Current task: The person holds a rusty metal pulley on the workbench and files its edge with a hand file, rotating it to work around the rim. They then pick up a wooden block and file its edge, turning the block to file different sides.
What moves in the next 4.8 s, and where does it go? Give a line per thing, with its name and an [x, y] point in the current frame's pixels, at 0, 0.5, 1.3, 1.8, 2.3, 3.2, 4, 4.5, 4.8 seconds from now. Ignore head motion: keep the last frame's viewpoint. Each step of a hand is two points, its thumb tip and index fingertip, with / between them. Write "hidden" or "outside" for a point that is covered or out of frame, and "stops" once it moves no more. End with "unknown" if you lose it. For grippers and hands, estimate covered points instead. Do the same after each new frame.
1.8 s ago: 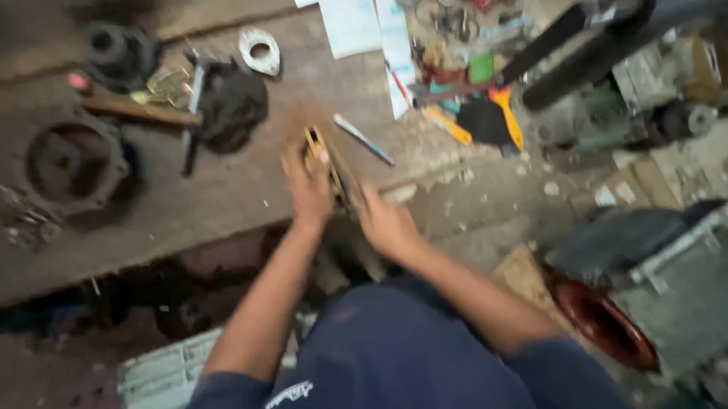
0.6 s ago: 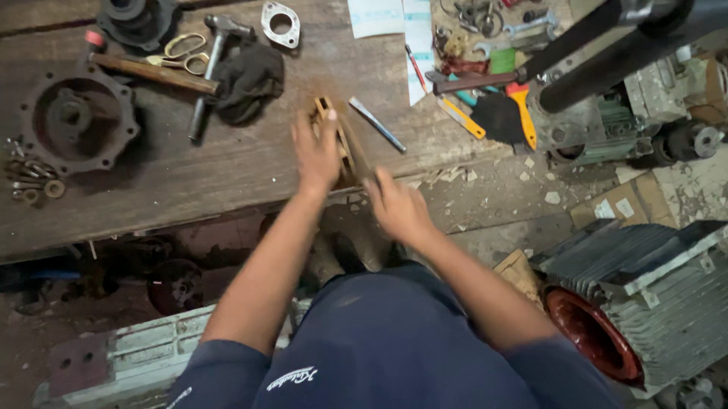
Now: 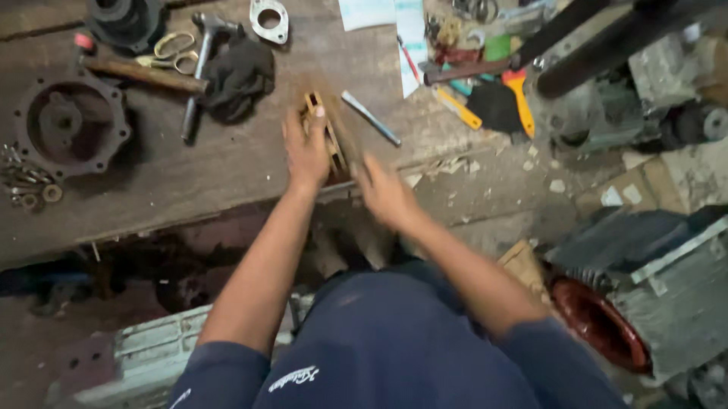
flat metal hand file: [350, 152] [363, 130] [353, 147] [347, 119] [352, 144] [353, 145] [418, 173] [365, 162] [352, 159]
left hand: [320, 113]/[309, 106] [314, 99]/[307, 94] [315, 88]/[302, 87] [319, 94]/[294, 80] [317, 94]/[297, 83] [319, 94]/[307, 93] [305, 123]/[294, 113] [332, 125]/[311, 108] [336, 146]/[309, 122]
right hand: [352, 162]/[362, 143] [362, 135]/[367, 130] [355, 154]/[362, 145] [357, 144]/[365, 143] [358, 155]/[361, 140] [362, 167]/[372, 160] [419, 194]/[422, 196] [377, 192]/[385, 185] [368, 192]/[379, 186]

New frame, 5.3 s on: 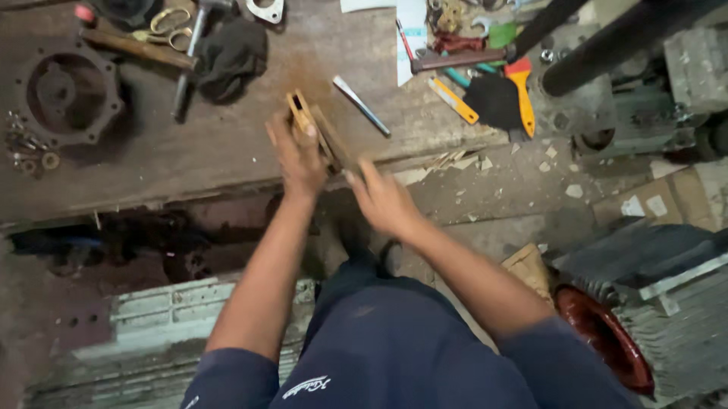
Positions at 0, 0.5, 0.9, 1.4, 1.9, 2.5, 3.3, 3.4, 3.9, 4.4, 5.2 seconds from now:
rusty metal pulley: [309, 130] [305, 128] [309, 121] [311, 130] [325, 125] [299, 97] [303, 105] [307, 108] [307, 105] [308, 102] [303, 100]
flat metal hand file: [339, 151] [342, 163] [334, 131] [367, 178] [359, 169] [329, 106] [324, 108] [333, 130] [331, 103] [336, 103] [337, 135]
left hand: [313, 129]/[293, 107] [308, 127]/[288, 104] [317, 125]/[291, 103] [315, 133]/[292, 106] [328, 115]/[304, 97] [295, 83]/[277, 66] [304, 104]/[282, 81] [310, 105]/[287, 78] [311, 107]/[291, 79] [305, 95]/[290, 73] [299, 88]/[284, 68]
right hand: [349, 176]/[357, 163] [346, 175]/[352, 154] [351, 167]/[359, 154] [377, 196]/[378, 183] [363, 189]/[373, 183] [338, 125]/[353, 128] [337, 143]/[347, 144] [334, 137]/[345, 122] [339, 129]/[350, 132] [341, 134]/[352, 131] [338, 136]/[344, 122]

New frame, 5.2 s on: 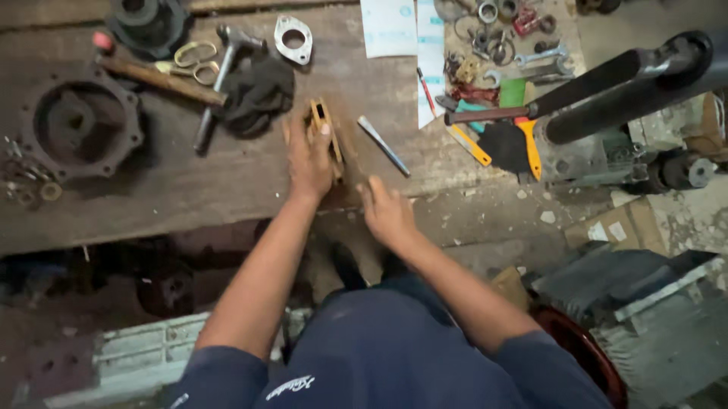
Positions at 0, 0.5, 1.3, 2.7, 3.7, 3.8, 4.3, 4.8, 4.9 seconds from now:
rusty metal pulley: [326, 139] [319, 137] [336, 144] [327, 155] [329, 157] [328, 157] [333, 160] stops
flat metal hand file: [355, 172] [372, 166] [363, 169] [356, 183] [348, 155] [353, 177] [347, 154] [357, 178] [352, 159]
left hand: [324, 127]/[309, 106] [311, 121]/[300, 106] [342, 150]/[316, 118] [327, 142]/[305, 121] [328, 147]/[304, 124] [332, 150]/[308, 125] [335, 158]/[312, 132] [342, 165]/[316, 137] [341, 166]/[316, 138]
right hand: [357, 173]/[362, 159] [379, 187]/[386, 186] [368, 187]/[382, 178] [367, 210]/[372, 198] [361, 192]/[369, 186] [363, 207]/[369, 190] [362, 193]/[370, 184] [368, 209]/[378, 191] [368, 204]/[376, 192]

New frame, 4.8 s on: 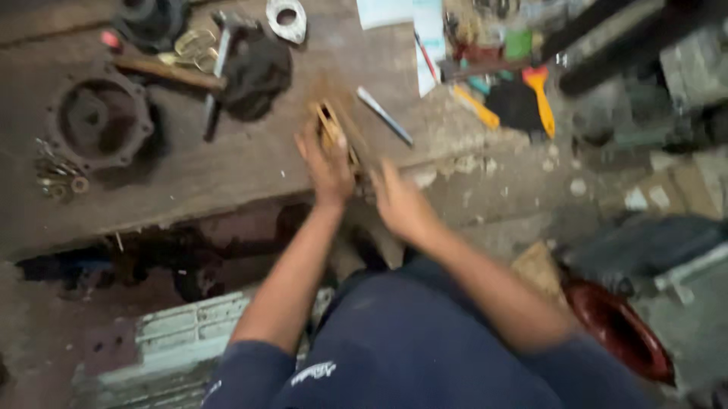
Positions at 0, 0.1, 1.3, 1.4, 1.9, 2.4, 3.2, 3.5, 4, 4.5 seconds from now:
flat metal hand file: [363, 153] [355, 134] [350, 130] [366, 162] [425, 170] [357, 143] [366, 156] [362, 149] [361, 163] [351, 137]
left hand: [344, 139]/[317, 114] [343, 141]/[317, 115] [332, 125]/[310, 102] [337, 128]/[313, 104] [326, 106]/[308, 88] [332, 121]/[304, 100] [338, 133]/[312, 107] [337, 135]/[313, 107] [332, 125]/[308, 101] [325, 117]/[304, 100]
right hand: [375, 183]/[385, 166] [374, 179]/[383, 167] [368, 166]/[378, 156] [374, 183]/[380, 163] [432, 194]/[436, 191] [372, 175]/[379, 173] [375, 176]/[380, 161] [376, 176]/[381, 160] [368, 180]/[373, 153] [369, 171]/[378, 156]

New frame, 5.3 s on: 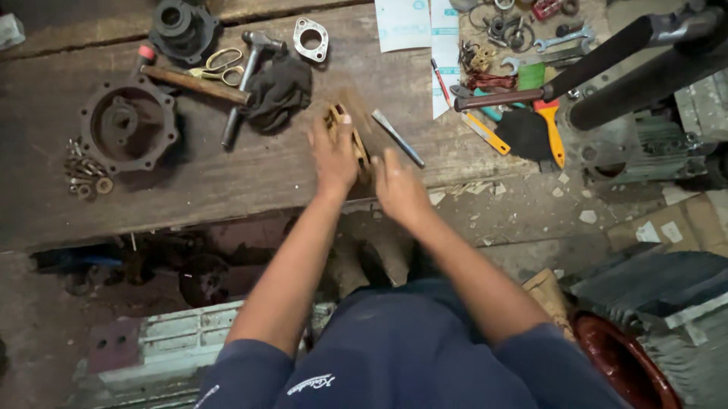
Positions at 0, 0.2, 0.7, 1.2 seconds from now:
flat metal hand file: [369, 140] [380, 172] [383, 182] [430, 182]
left hand: [343, 119]/[324, 108] [349, 134]/[325, 118] [347, 121]/[330, 108] [342, 104]/[332, 101]
right hand: [382, 177]/[392, 172] [388, 194]/[394, 178] [393, 202]/[400, 180] [441, 213]/[443, 213]

